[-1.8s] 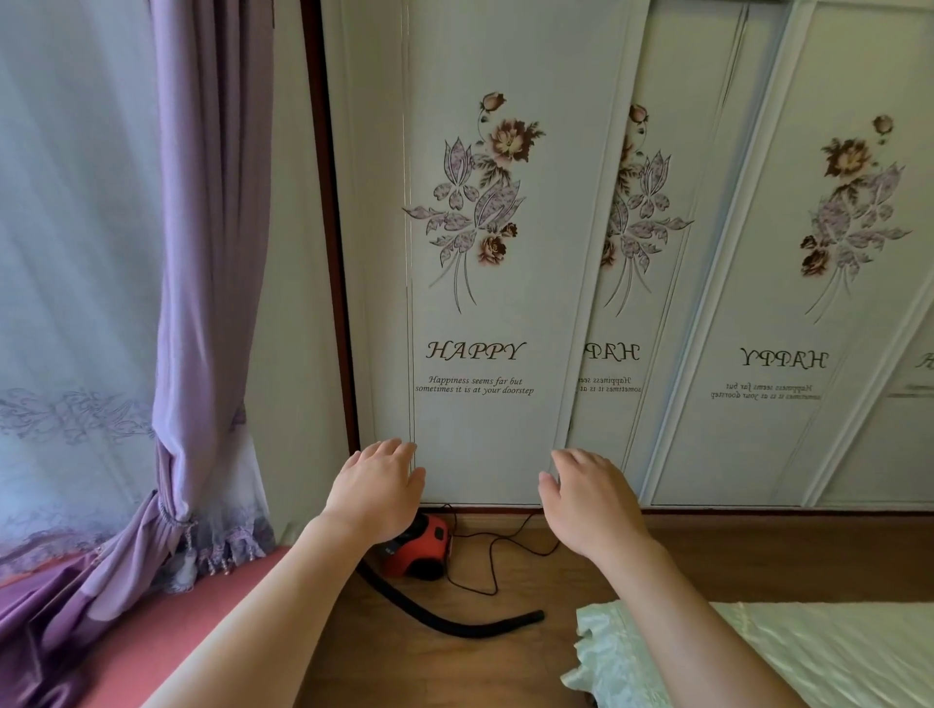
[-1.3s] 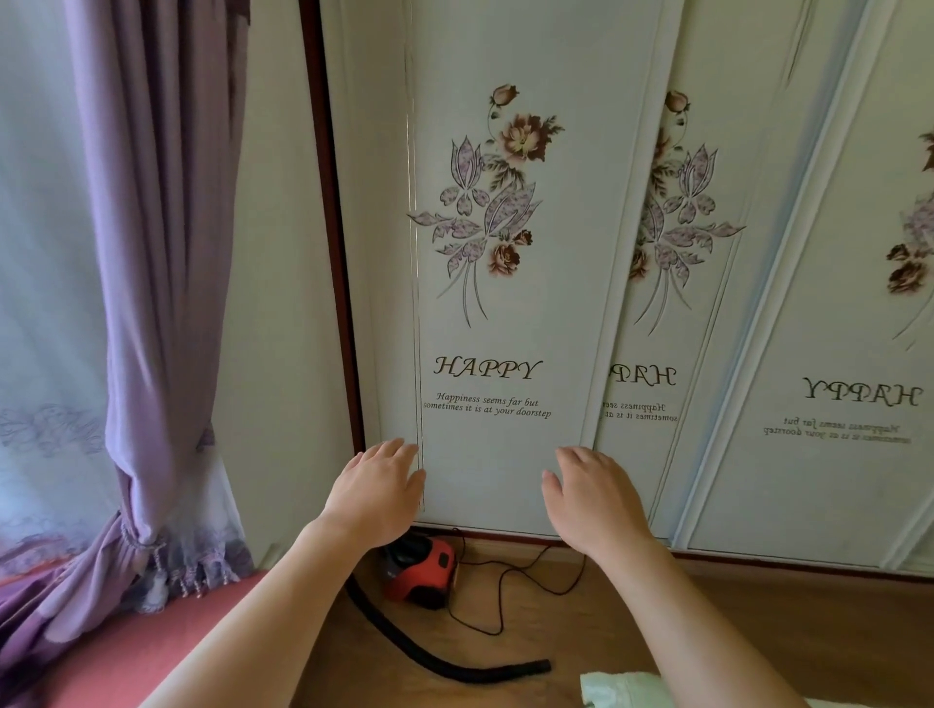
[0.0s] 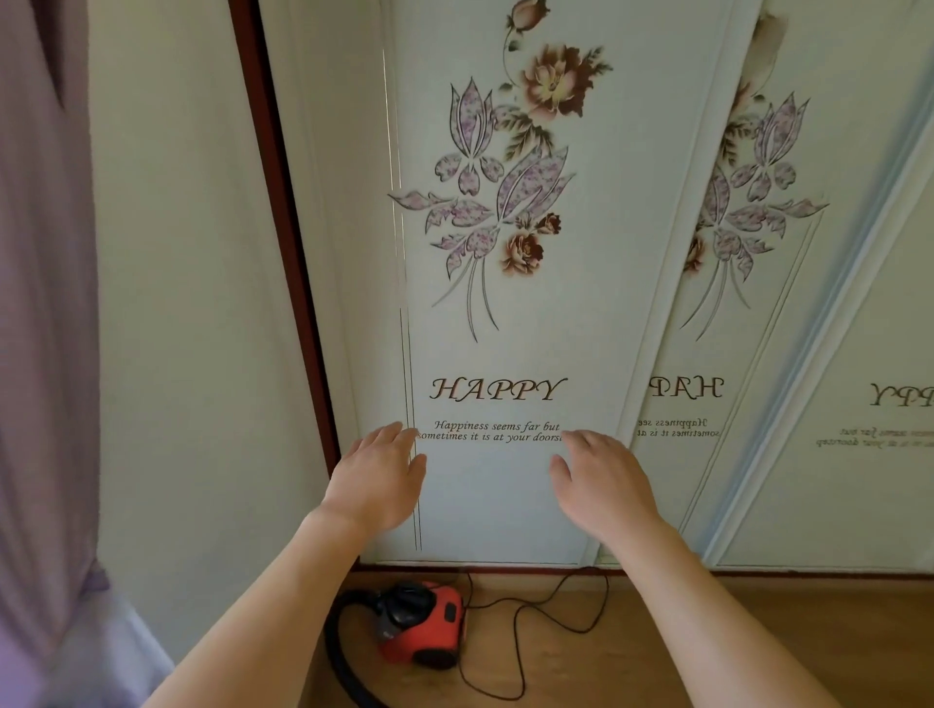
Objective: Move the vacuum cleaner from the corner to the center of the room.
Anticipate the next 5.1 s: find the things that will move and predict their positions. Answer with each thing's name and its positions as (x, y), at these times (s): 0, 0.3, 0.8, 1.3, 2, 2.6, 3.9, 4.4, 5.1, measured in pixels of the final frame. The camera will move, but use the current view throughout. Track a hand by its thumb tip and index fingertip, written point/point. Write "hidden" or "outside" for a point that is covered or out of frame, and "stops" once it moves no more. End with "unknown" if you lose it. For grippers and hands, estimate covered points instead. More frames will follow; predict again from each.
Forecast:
left hand: (419, 450)/(413, 423) (445, 421)/(433, 401) (449, 382)/(431, 368) (389, 363)/(376, 362) (331, 429)/(306, 430) (383, 522)/(363, 533) (389, 664)/(375, 672) (392, 675)/(374, 680) (372, 698)/outside
right hand: (558, 452)/(565, 436) (559, 412)/(563, 406) (540, 367)/(538, 363) (466, 352)/(467, 353) (394, 395)/(388, 396) (416, 470)/(413, 473) (409, 589)/(406, 583) (406, 591)/(411, 593) (407, 593)/(410, 595)

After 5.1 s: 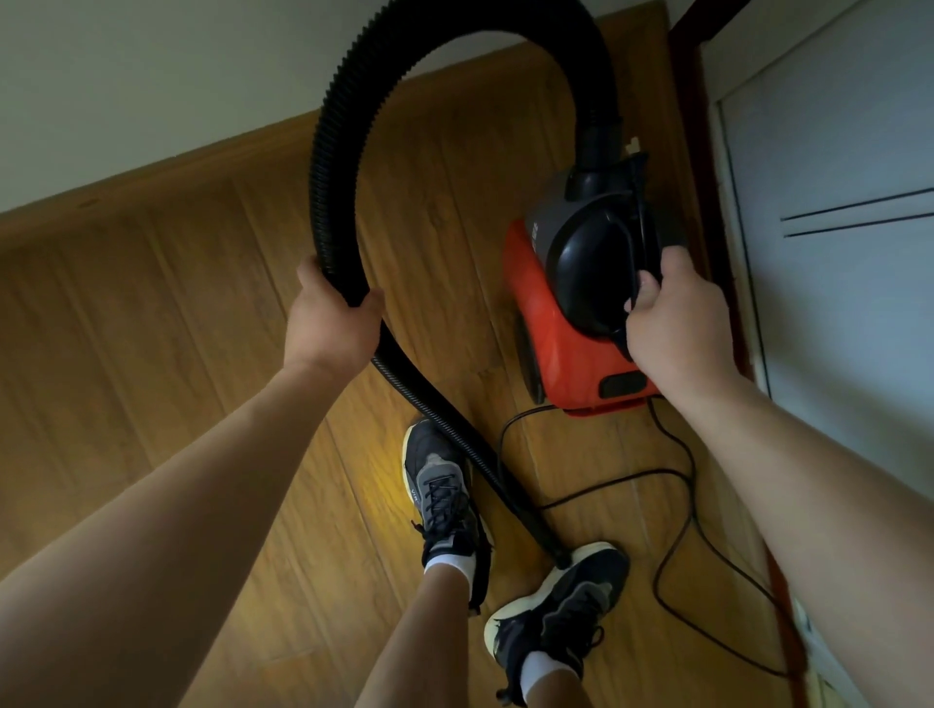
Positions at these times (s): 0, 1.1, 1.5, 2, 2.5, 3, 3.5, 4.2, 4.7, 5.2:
red and black vacuum cleaner: (595, 292) (622, 296) (706, 330) hidden hidden hidden hidden hidden hidden hidden
black power plug with cord: (635, 163) (710, 94) hidden hidden hidden hidden hidden hidden hidden hidden
left hand: (373, 287)/(324, 258) (329, 298)/(307, 304) unknown
right hand: (644, 269)/(641, 274) (714, 266)/(691, 271) outside unknown

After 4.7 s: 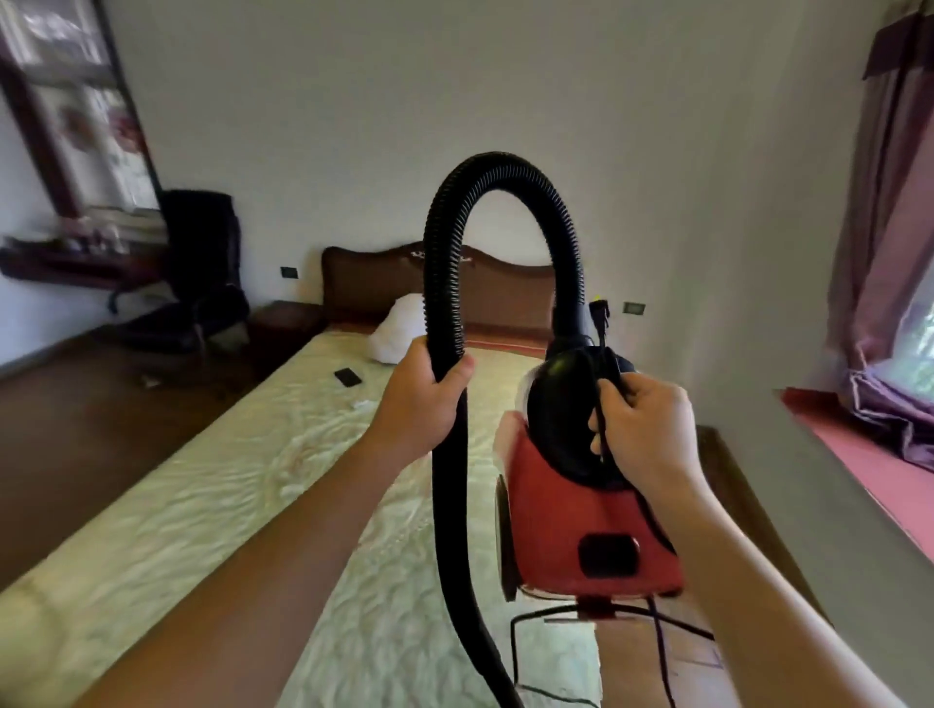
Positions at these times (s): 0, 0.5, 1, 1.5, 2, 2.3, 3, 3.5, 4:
red and black vacuum cleaner: (581, 474) (282, 442) (94, 415) outside outside outside outside outside outside
black power plug with cord: (600, 312) (270, 292) (38, 273) outside outside outside outside outside outside
left hand: (473, 350)/(459, 359) (144, 348)/(136, 353) outside outside outside outside outside outside outside
right hand: (605, 380)/(591, 409) (290, 352)/(286, 383) (77, 330)/(82, 359) outside outside outside outside outside outside

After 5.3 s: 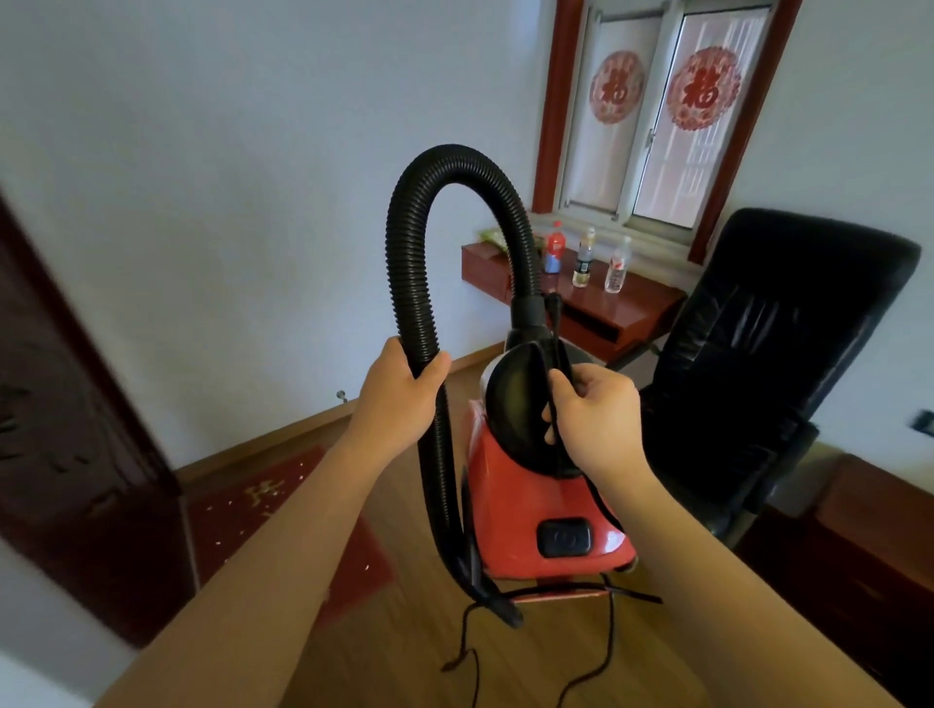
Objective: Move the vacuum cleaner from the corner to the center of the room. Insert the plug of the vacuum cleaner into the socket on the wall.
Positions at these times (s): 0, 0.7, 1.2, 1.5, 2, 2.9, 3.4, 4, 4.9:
red and black vacuum cleaner: (540, 464) (568, 425) (548, 468) (522, 478) (495, 492) (481, 516) (476, 515) stops
black power plug with cord: (553, 305) (568, 302) (522, 365) (492, 389) (468, 417) (461, 452) stops
left hand: (446, 351)/(436, 358) (510, 336)/(509, 347) (487, 391)/(486, 399) (466, 416)/(467, 420) (449, 444)/(448, 446) (438, 474)/(436, 477) (439, 479)/(437, 481) (439, 481)/(437, 485) (440, 484)/(439, 489)
right hand: (559, 370)/(551, 399) (580, 341)/(584, 359) (537, 392)/(541, 405) (507, 411)/(508, 418) (479, 435)/(479, 438) (470, 469)/(468, 472) (466, 469)/(466, 473) (467, 462)/(467, 461) (466, 452)/(467, 456)

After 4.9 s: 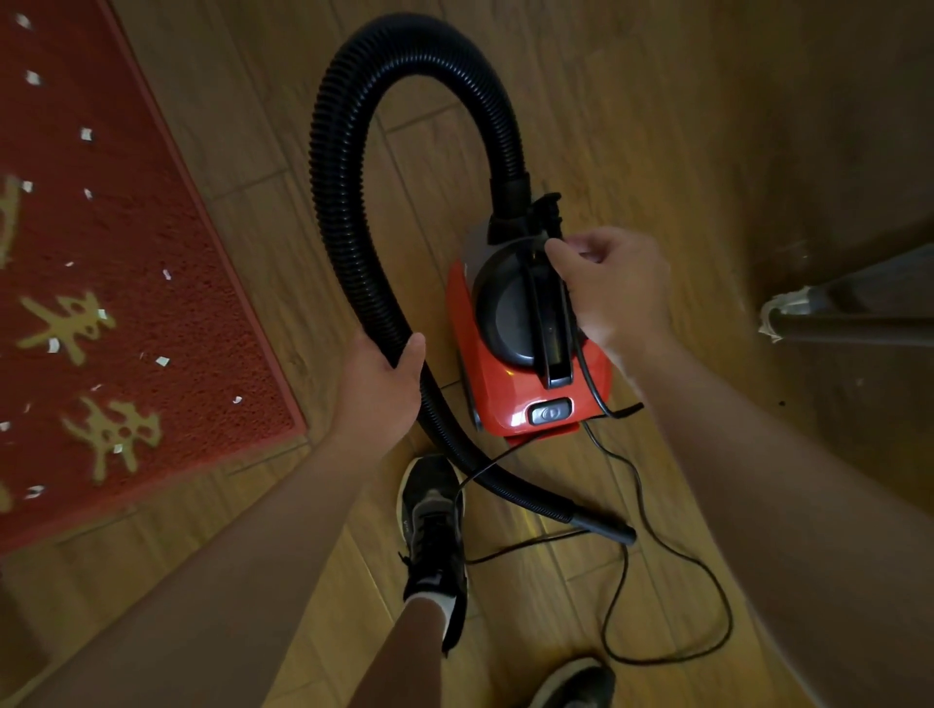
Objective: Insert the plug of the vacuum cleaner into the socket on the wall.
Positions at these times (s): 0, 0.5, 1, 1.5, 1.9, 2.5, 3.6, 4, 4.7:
black power plug with cord: (547, 209) (597, 245) (792, 320) hidden hidden hidden hidden hidden hidden
left hand: (416, 336)/(411, 348) (470, 422)/(372, 362) (637, 558)/(659, 571) outside unknown
right hand: (553, 238)/(552, 244) (594, 297)/(580, 314) (750, 384)/(723, 413) unknown

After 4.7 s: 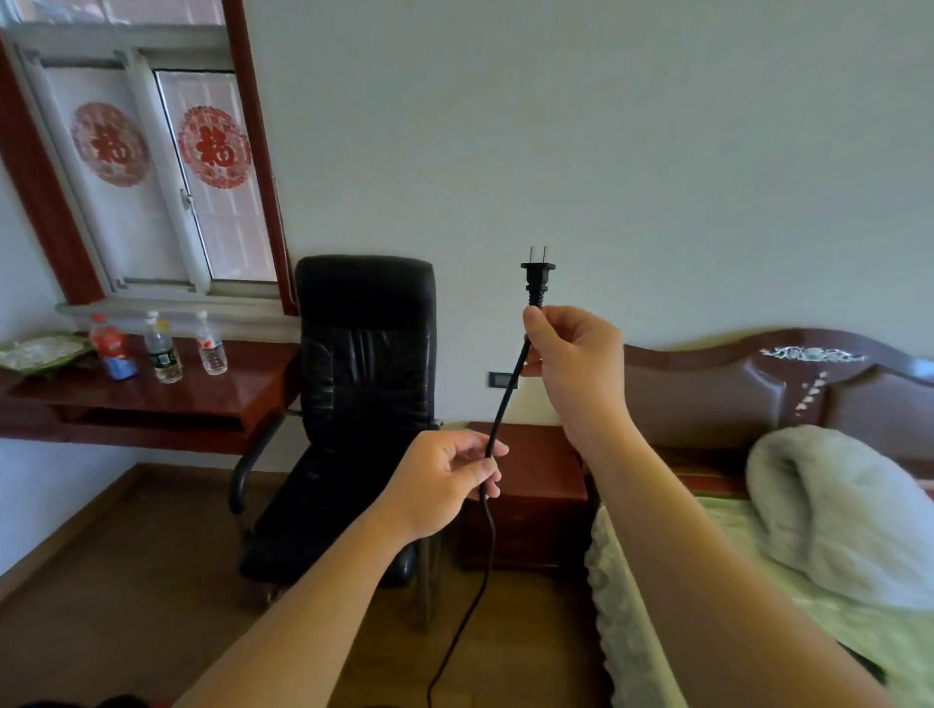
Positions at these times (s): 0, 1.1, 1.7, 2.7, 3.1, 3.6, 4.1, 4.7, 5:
black power plug with cord: (537, 274) (552, 213) (541, 228) (536, 275) (522, 318) (513, 365) (507, 379) stops
left hand: (487, 459)/(504, 453) (516, 325)/(523, 326) (518, 307)/(522, 310) (528, 328)/(530, 332) (517, 360)/(519, 365) (508, 396)/(510, 400) (505, 407)/(508, 410) stops
right hand: (529, 308)/(521, 326) (548, 237)/(545, 233) (539, 243)/(536, 241) (536, 282)/(533, 284) (522, 324)/(519, 326) (512, 369)/(511, 372) (508, 384)/(506, 386) stops

